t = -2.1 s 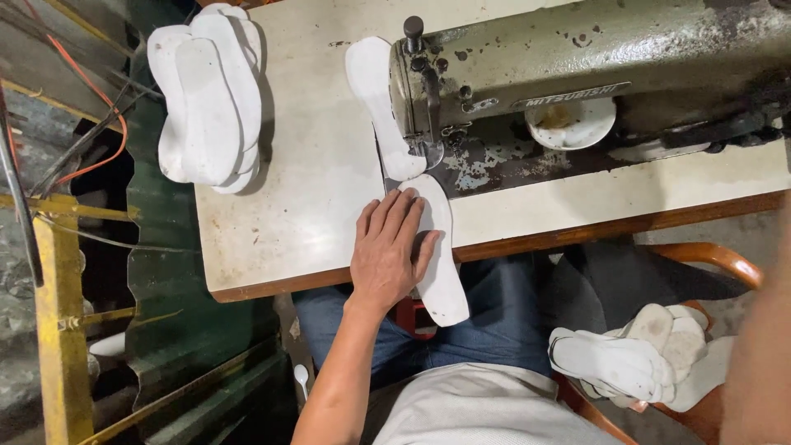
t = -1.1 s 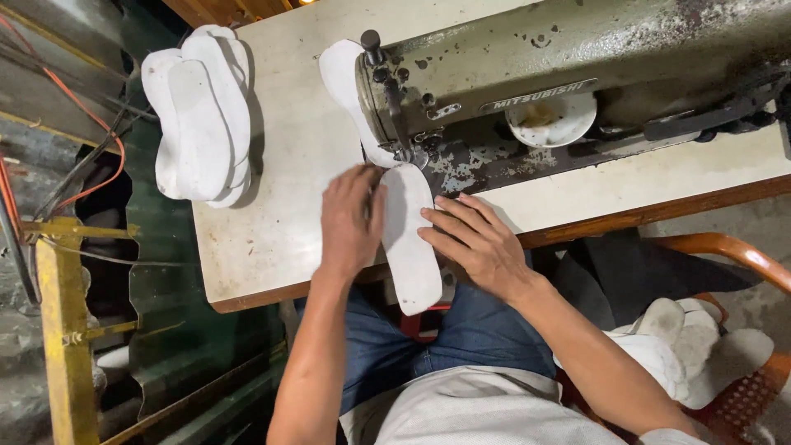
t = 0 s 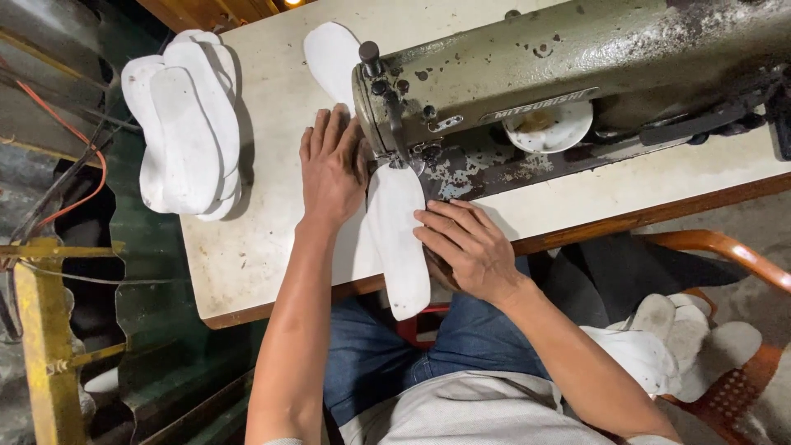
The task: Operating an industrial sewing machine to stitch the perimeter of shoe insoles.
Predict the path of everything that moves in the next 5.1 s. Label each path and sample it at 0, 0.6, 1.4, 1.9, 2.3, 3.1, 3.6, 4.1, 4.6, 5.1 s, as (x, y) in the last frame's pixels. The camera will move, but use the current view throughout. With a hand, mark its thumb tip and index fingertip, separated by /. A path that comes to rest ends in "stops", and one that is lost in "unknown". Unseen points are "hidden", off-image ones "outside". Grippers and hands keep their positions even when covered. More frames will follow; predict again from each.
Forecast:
white shoe insole: (345, 93) (327, 94) (153, 94) (154, 111) stops
white shoe insole: (400, 241) (395, 236) (389, 224) (392, 219) (395, 208) (394, 202) (395, 195) (397, 190) (394, 185) (394, 179)
left hand: (367, 146)/(359, 121) (346, 142)/(310, 119) (214, 163)/(154, 150) (403, 252)/(379, 213) (424, 295)/(395, 225) (423, 281)/(393, 220) (421, 273)/(393, 220) unknown
right hand: (427, 242)/(417, 232) (424, 259)/(406, 239) (420, 266)/(403, 242) (424, 261)/(403, 235) (428, 247)/(407, 231) (431, 233)/(412, 224) (432, 232)/(413, 225) (432, 233)/(416, 225) (434, 229)/(416, 220) (436, 226)/(418, 214)

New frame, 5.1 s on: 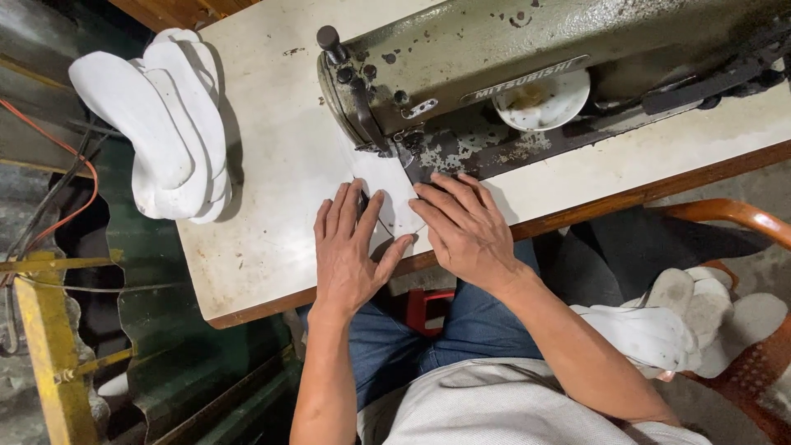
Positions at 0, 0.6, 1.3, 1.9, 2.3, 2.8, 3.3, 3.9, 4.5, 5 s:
white shoe insole: (381, 171) (381, 165) (380, 164) (379, 166) (380, 165) (375, 164) (371, 163) (374, 162) (318, 105) (328, 140)
left hand: (412, 237)/(382, 193) (408, 225)/(379, 182) (397, 214)/(371, 169) (390, 204)/(368, 157) (381, 194)/(361, 156) (348, 140)/(349, 102) (358, 135)/(356, 107) (353, 135)/(344, 107) (350, 140)/(332, 120) (349, 172)/(326, 152)
right hand: (428, 217)/(408, 205) (423, 211)/(414, 192) (419, 207)/(414, 189) (407, 202)/(409, 184) (409, 202)/(406, 184) (408, 201)/(402, 181) (402, 202)/(397, 180) (405, 203)/(399, 178) stops

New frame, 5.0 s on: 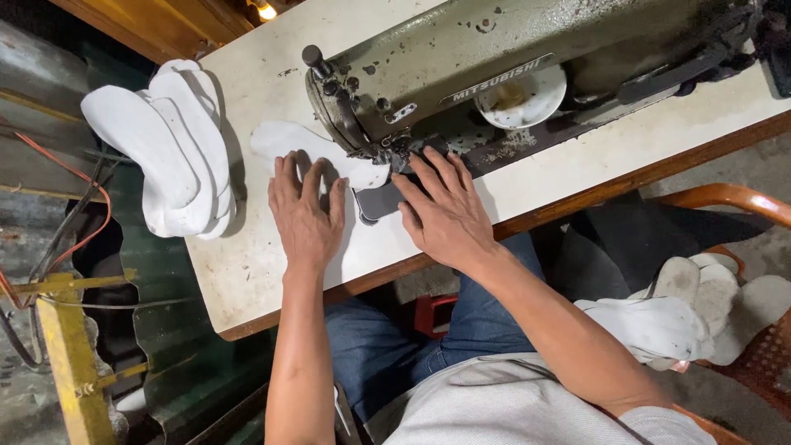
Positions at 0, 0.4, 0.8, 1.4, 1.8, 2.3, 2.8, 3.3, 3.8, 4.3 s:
white shoe insole: (321, 151) (318, 176) (320, 179) (330, 191) (340, 199) (368, 225) (381, 226) (382, 222) (382, 219) (383, 214)
left hand: (344, 179)/(322, 162) (341, 205)/(321, 187) (340, 206)/(319, 186) (341, 213)/(315, 196) (345, 229)/(313, 209) (382, 284)/(349, 255) (399, 299)/(373, 270) (397, 297)/(373, 265) (397, 294)/(374, 264) (402, 289)/(379, 262)

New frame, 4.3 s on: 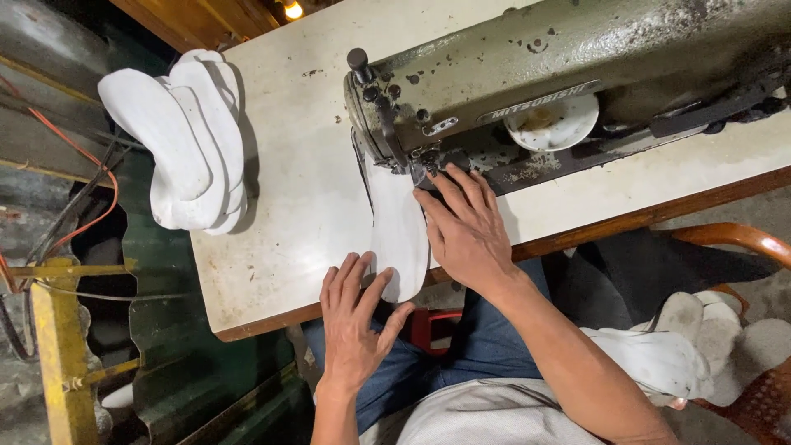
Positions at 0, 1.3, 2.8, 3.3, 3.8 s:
white shoe insole: (398, 225) (397, 213) (389, 196) stops
left hand: (410, 304)/(390, 274) (410, 284)/(391, 255) (397, 267)/(382, 228) (398, 258)/(379, 224) (398, 256)/(377, 223)
right hand: (433, 214)/(417, 192) (433, 211)/(420, 193) (422, 213)/(417, 194) (429, 221)/(410, 215) (423, 215)/(420, 196)

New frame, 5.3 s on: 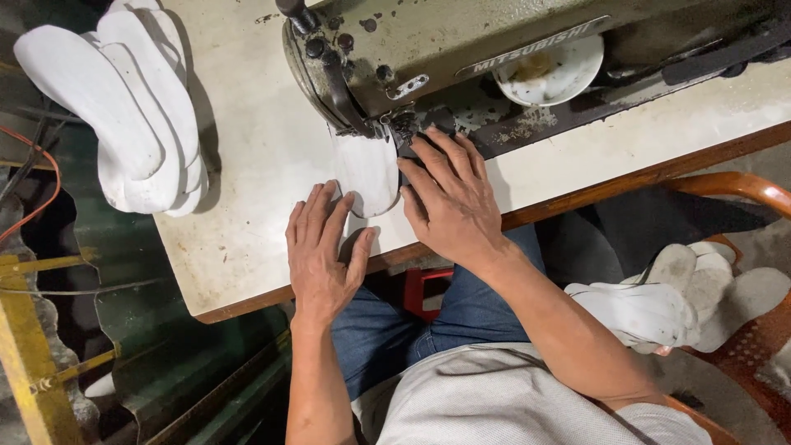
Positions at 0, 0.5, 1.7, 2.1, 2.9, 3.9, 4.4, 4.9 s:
white shoe insole: (366, 151) (367, 149) (347, 138) (341, 119) (332, 110) (325, 106) (315, 116) (314, 132)
left hand: (374, 228)/(353, 196) (372, 224)/(344, 184) (338, 146)/(326, 111) (341, 115)/(312, 71) (336, 122)/(316, 76) (345, 129)/(326, 88) (336, 144)/(309, 111) (337, 174)/(303, 144)

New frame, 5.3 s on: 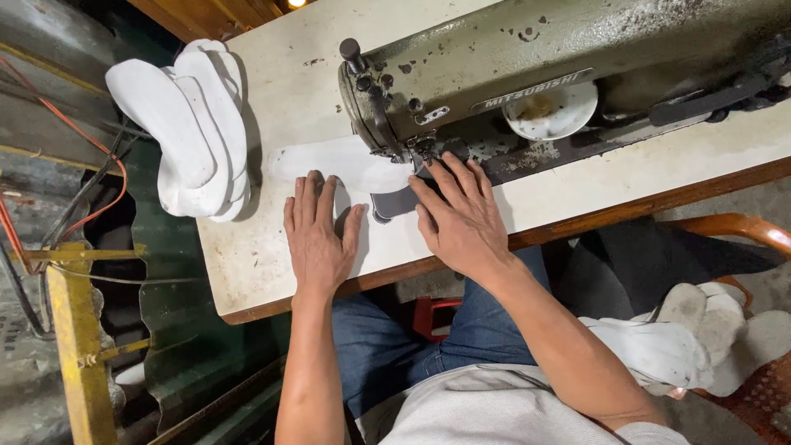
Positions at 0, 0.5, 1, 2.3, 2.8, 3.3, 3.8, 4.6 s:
white shoe insole: (344, 162) (343, 171) (348, 180) (397, 225) (402, 220) (402, 217) (401, 213) (399, 211)
left hand: (362, 206)/(334, 179) (363, 215)/(331, 190) (360, 221)/(332, 201) (402, 298)/(402, 277) (415, 287)/(420, 267) (414, 280)/(424, 260) (410, 276)/(419, 255) (410, 276)/(411, 247)
right hand: (419, 206)/(412, 182) (419, 207)/(412, 183) (419, 206)/(411, 183) (435, 204)/(418, 180) (437, 202)/(419, 181) (437, 202)/(418, 184) (434, 201)/(418, 184) (423, 203)/(417, 184)

